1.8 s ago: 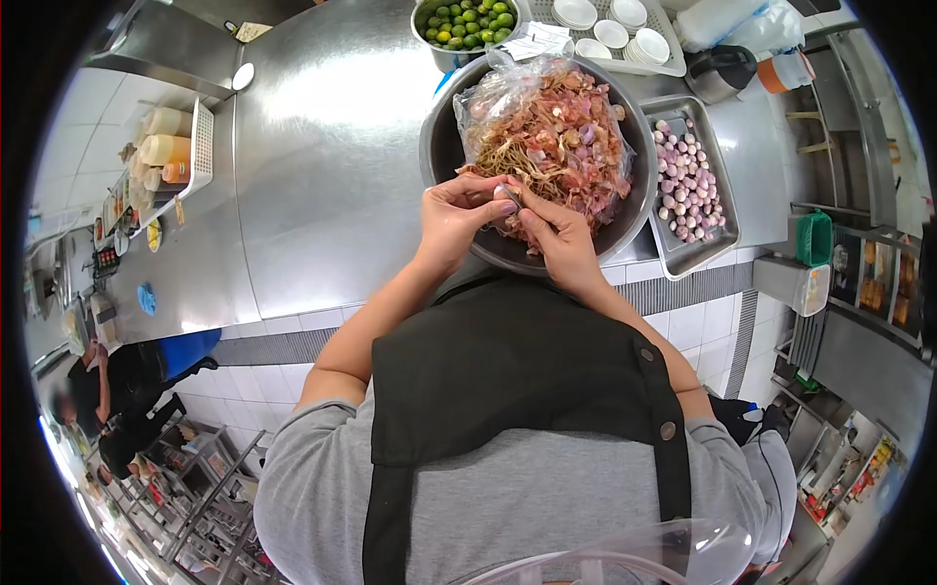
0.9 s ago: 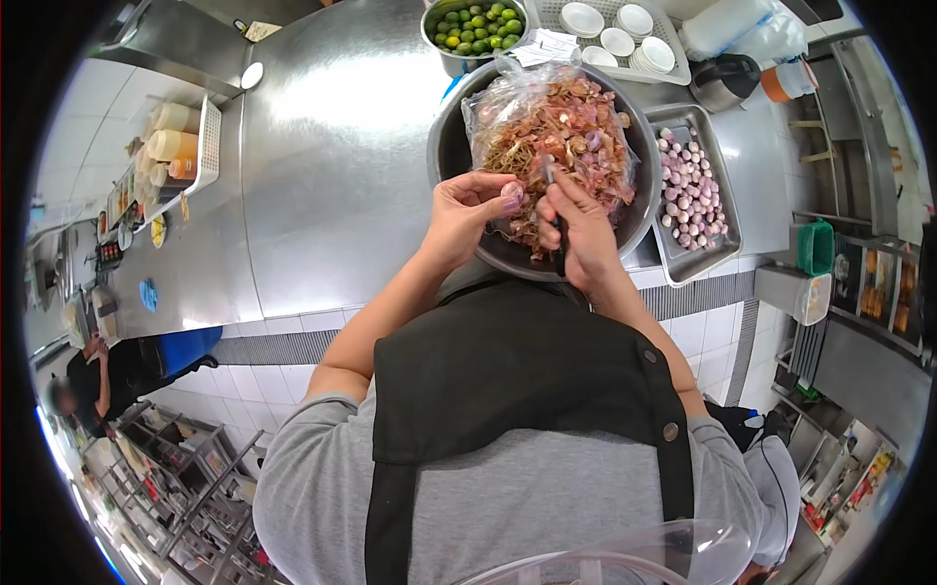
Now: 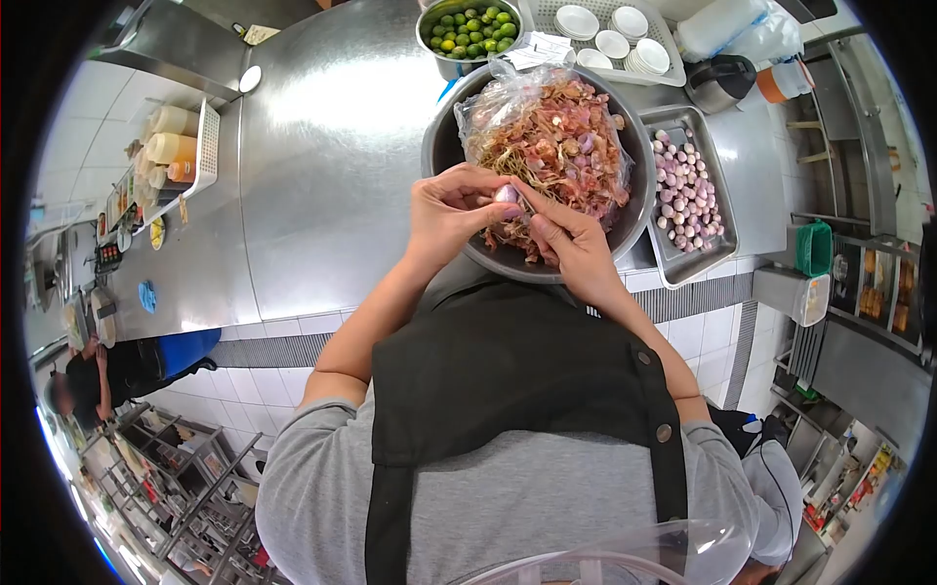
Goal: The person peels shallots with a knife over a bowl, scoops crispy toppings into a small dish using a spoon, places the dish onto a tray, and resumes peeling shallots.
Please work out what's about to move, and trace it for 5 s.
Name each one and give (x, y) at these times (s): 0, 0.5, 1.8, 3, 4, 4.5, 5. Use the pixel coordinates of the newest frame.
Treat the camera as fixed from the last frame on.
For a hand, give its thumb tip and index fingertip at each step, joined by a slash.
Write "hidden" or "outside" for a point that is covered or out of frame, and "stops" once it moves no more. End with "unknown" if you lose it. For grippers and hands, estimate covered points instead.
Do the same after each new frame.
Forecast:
small paring knife: (531, 215) (558, 195) (553, 190) (546, 196) (579, 175) (592, 167) (572, 197)
small purple shallot: (507, 196) (511, 183) (512, 178) (507, 173) (511, 175) (469, 152) (537, 189)
left hand: (509, 203)/(507, 176) (497, 188)/(509, 165) (507, 180)/(510, 153) (502, 175)/(509, 151) (538, 184)/(538, 151) (481, 150)/(496, 118) (538, 180)/(553, 172)
right hand: (535, 216)/(518, 181) (551, 194)/(547, 155) (549, 188)/(542, 154) (547, 189)/(531, 157) (583, 177)/(567, 140) (575, 164)/(575, 143) (542, 211)/(544, 178)

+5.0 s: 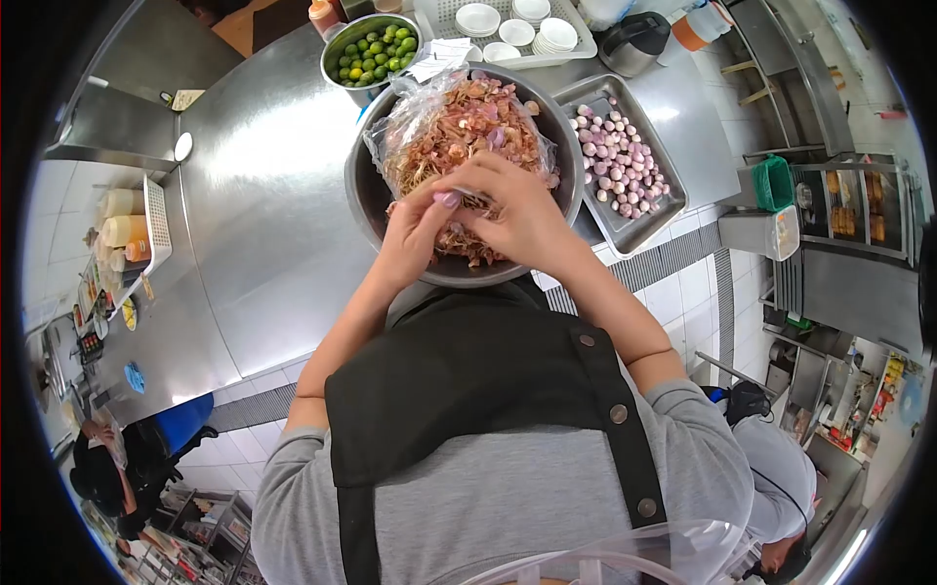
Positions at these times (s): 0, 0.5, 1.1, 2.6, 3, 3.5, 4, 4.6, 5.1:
small paring knife: (480, 197) (652, 163) (463, 187) (457, 224) (452, 234) (465, 224) (454, 231) (454, 226) (455, 221)
small purple shallot: (447, 197) (638, 171) hidden hidden hidden hidden hidden hidden hidden
small purple shallot: hidden hidden hidden (450, 209) (446, 220) (443, 218) (430, 222) (435, 210) (441, 212)
left hand: (447, 188)/(464, 176) (359, 184)/(361, 178) (416, 210)/(415, 201) (447, 222)/(447, 194) (435, 229)/(439, 207) (444, 228)/(439, 204) (433, 227)/(429, 210) (428, 216)/(432, 202) (441, 220)/(437, 207)
right hand: (454, 218)/(448, 186) (628, 166)/(637, 156) (451, 197)/(439, 183) (461, 228)/(458, 182) (455, 239)/(444, 195) (463, 226)/(445, 199) (450, 230)/(431, 205) (457, 232)/(445, 186) (457, 225)/(441, 194)

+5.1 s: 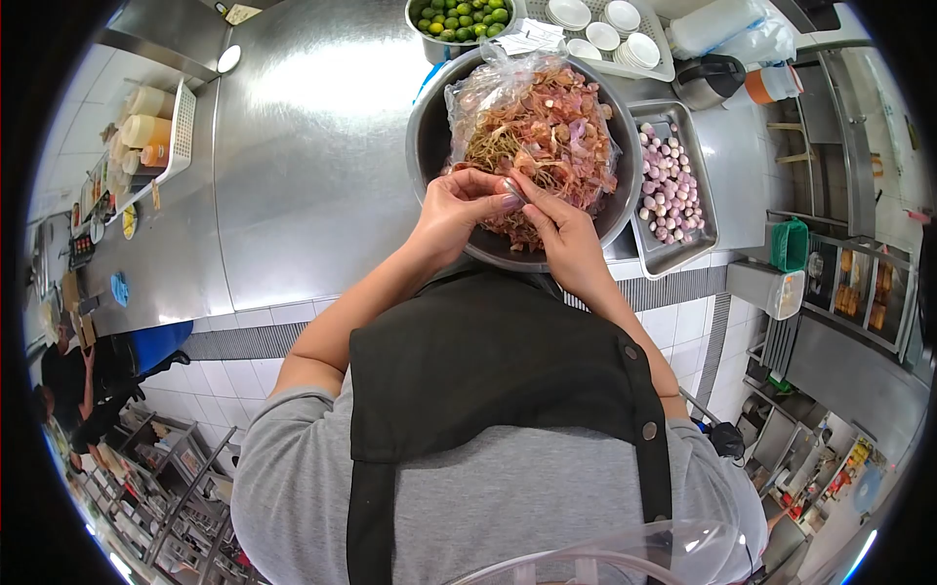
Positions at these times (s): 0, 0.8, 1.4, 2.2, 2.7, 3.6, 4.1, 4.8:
small purple shallot: (508, 187) (498, 183) (489, 190) (491, 184) (483, 183) (492, 182) (489, 188) (485, 192)
left hand: (507, 195)/(505, 182) (499, 186)/(502, 170) (486, 192)/(488, 177) (491, 186)/(488, 177) (482, 189)/(481, 175) (493, 183)/(488, 175) (488, 192)/(489, 172) (488, 194)/(487, 175)
right hand: (527, 204)/(516, 170) (524, 199)/(511, 174) (510, 211)/(500, 173) (516, 196)/(503, 170) (515, 208)/(507, 162) (517, 202)/(505, 169) (518, 197)/(508, 171) (507, 214)/(497, 175)

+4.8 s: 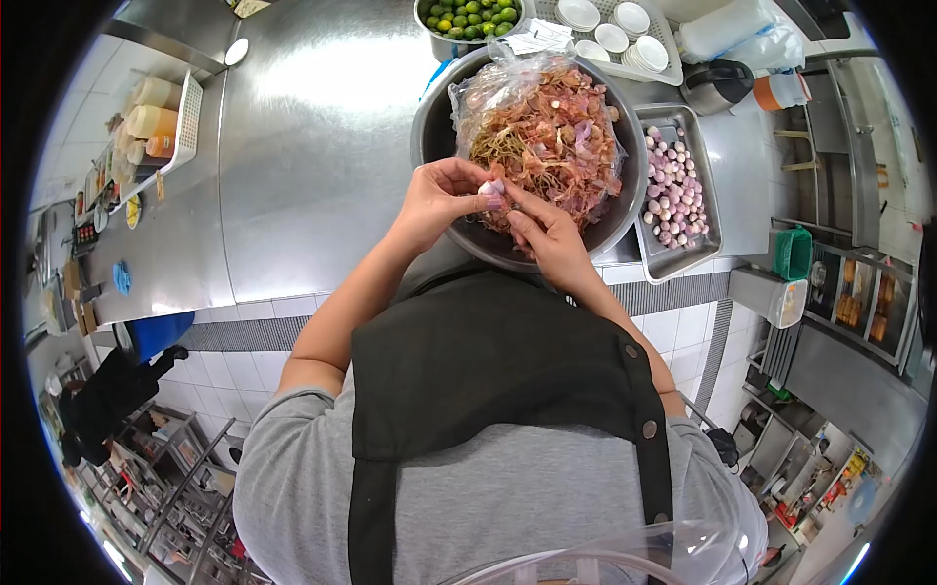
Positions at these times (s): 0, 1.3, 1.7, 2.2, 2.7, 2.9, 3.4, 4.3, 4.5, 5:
small paring knife: (514, 209) (515, 206) (528, 208) (530, 202) (522, 204) (546, 188) (563, 170) (616, 179) (623, 190) (709, 211)
small purple shallot: (489, 192) (489, 185) (491, 183) (481, 180) (496, 187) (499, 179) (476, 163) (512, 184) (558, 193) (690, 204)
left hand: (492, 194)/(492, 175) (490, 184)/(488, 174) (489, 186)/(489, 167) (481, 183)/(490, 156) (493, 197)/(492, 172) (493, 182)/(502, 158) (468, 160)/(483, 139) (509, 185)/(510, 146) (548, 197)/(551, 144) (472, 189)/(480, 182)
right hand: (511, 214)/(501, 175) (507, 202)/(501, 172) (521, 182)/(505, 165) (527, 212)/(520, 162) (524, 206)/(509, 168) (541, 191)/(532, 157) (566, 178)/(570, 169) (581, 179)/(588, 177) (571, 191)/(574, 178) (688, 194)/(695, 190)

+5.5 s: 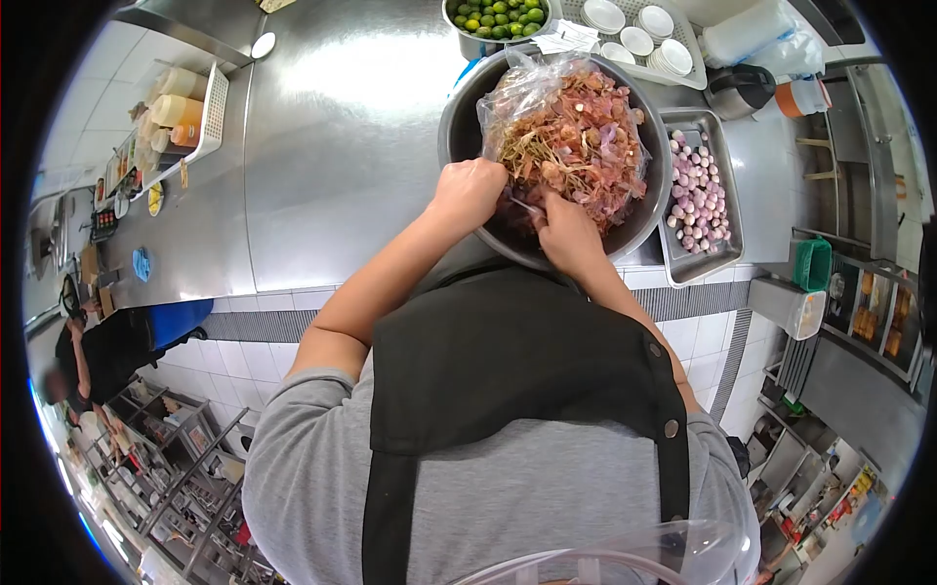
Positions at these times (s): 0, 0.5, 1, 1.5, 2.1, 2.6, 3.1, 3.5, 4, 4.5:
small paring knife: (529, 208) (545, 205) (553, 210) (522, 219) (606, 189) (596, 180) (561, 189) (566, 197) (564, 175) (596, 173)
small pink shallot: hidden hidden hidden hidden (583, 181) (546, 159) (548, 171) (549, 181) (549, 159) (535, 161)
left hand: (487, 188)/(483, 187) (520, 207)/(508, 191) (519, 204)/(514, 181) (502, 194)/(503, 184) (569, 207)/(574, 165) (545, 168)/(554, 139) (539, 176)/(544, 153) (541, 182)/(542, 166) (545, 160)/(538, 138) (528, 155)/(536, 136)
right hand: (541, 209)/(543, 199) (557, 210)/(564, 203) (556, 209)/(561, 197) (542, 225)/(534, 209) (572, 183)/(579, 177) (595, 184)/(590, 148) (563, 200)/(556, 153) (573, 203)/(557, 160) (570, 183)/(562, 148) (595, 158)/(590, 132)

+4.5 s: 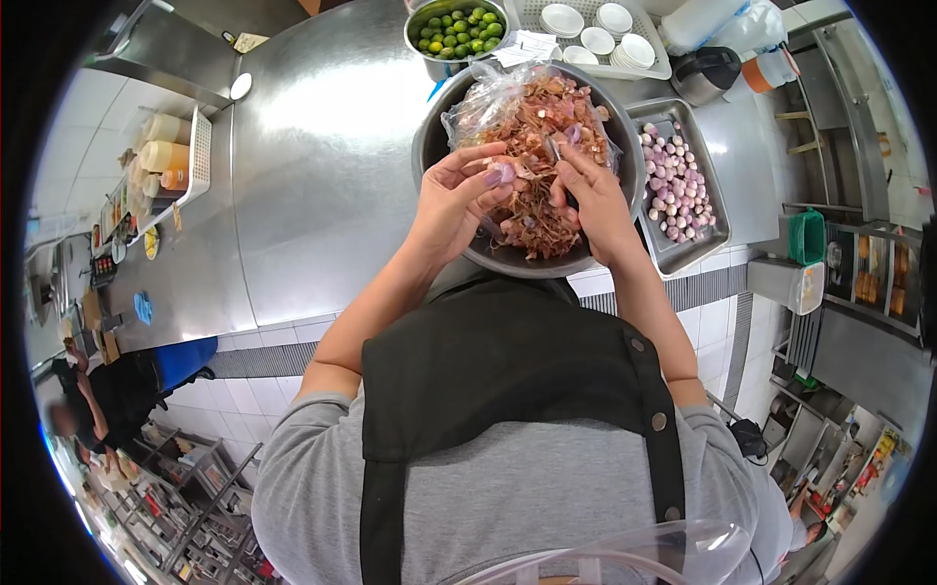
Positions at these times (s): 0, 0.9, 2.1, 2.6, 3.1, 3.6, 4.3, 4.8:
small paring knife: (564, 175) (532, 191) (551, 210) (548, 205) (541, 175) (523, 189) (521, 184) (562, 178)
left hand: (492, 168)/(499, 149) (504, 179)/(502, 156) (523, 181)/(514, 159) (506, 169)/(505, 157) (487, 171)/(491, 148) (500, 184)/(497, 159) (493, 169)/(496, 149) (487, 166)/(491, 145)
right hand: (559, 161)/(554, 137) (526, 197)/(526, 152) (540, 176)/(519, 158) (540, 174)/(520, 171) (536, 188)/(527, 137) (527, 196)/(511, 156) (524, 190)/(505, 155) (556, 162)/(551, 131)

